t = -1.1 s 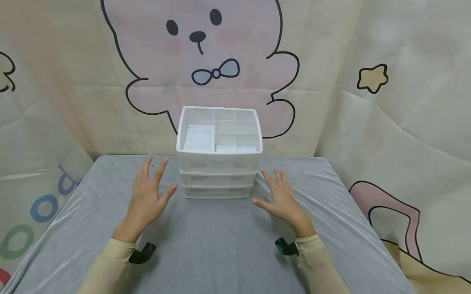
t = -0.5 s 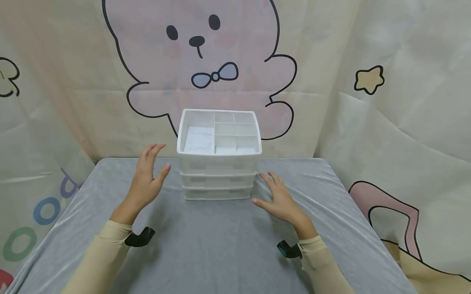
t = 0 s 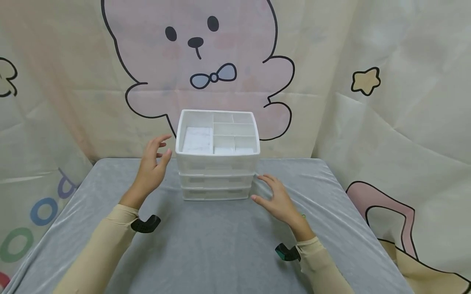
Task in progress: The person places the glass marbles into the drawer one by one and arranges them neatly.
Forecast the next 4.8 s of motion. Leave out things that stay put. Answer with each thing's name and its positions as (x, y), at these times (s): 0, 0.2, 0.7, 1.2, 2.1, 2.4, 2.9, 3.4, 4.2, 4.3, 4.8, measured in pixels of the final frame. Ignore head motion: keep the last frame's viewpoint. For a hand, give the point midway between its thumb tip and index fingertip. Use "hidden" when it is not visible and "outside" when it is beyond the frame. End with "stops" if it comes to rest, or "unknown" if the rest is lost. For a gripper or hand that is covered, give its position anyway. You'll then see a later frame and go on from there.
left hand: (172, 143) (173, 139) (179, 131) (186, 128) stops
right hand: (257, 188) (256, 189) (250, 192) (239, 195) (224, 187) (222, 183) (219, 176) (221, 173) (219, 169) stops

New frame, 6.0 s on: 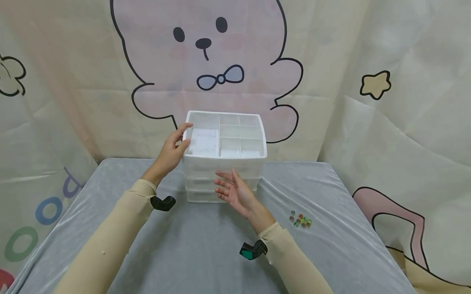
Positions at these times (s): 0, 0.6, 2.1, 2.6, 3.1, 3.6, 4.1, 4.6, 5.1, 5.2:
clear plastic drawer: (223, 169) (223, 173) (223, 182) (223, 185) (223, 188) (222, 191) (222, 193) stops
right hand: (227, 171) (227, 175) (227, 186) (225, 191) (225, 194) (226, 199) (226, 206) (225, 208) stops

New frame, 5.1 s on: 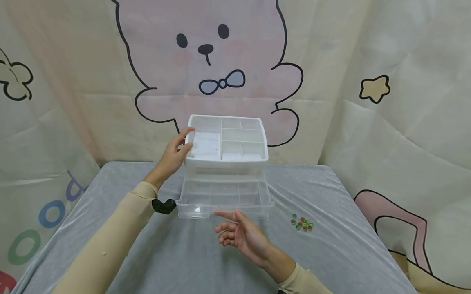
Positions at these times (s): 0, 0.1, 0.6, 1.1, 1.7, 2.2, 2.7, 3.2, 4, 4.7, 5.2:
right hand: (227, 211) (227, 211) (229, 218) (236, 224) (250, 230) (264, 234) (279, 233) (296, 222) (313, 217) (317, 225) (316, 226)

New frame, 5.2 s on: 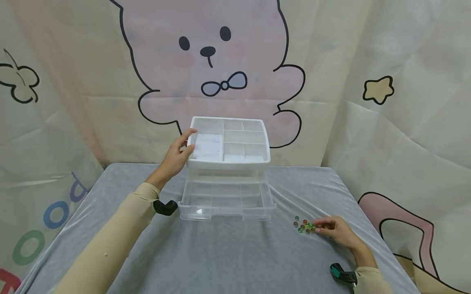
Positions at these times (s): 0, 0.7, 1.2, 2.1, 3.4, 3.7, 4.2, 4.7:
yellow-green glass marble: (314, 227) (315, 226) (316, 222) (311, 210) (292, 204) (288, 200) (281, 198) (272, 196)
right hand: (319, 229) (319, 229) (320, 225) (317, 213) (297, 207) (293, 204) (286, 202) (276, 198)

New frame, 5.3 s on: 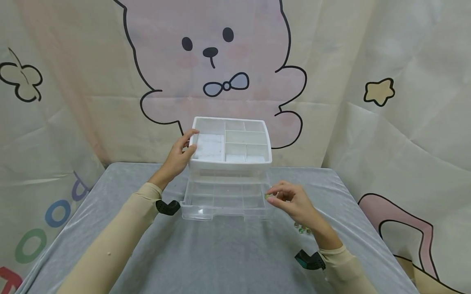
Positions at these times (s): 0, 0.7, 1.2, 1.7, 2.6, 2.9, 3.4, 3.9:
right hand: (272, 199) (273, 198) (294, 193) (304, 194) (304, 211) (303, 216) (302, 218) (302, 220)

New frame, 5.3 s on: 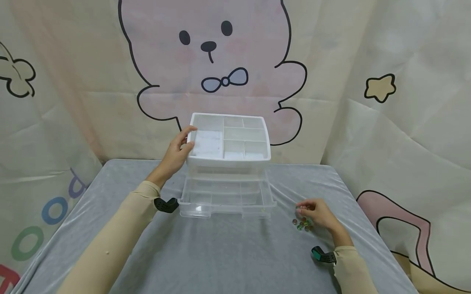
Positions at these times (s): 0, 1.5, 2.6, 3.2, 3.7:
teal-green glass marble: (298, 210) (300, 199) (285, 191) (278, 191) (270, 191)
right hand: (301, 211) (302, 200) (290, 195) (282, 195) (274, 195)

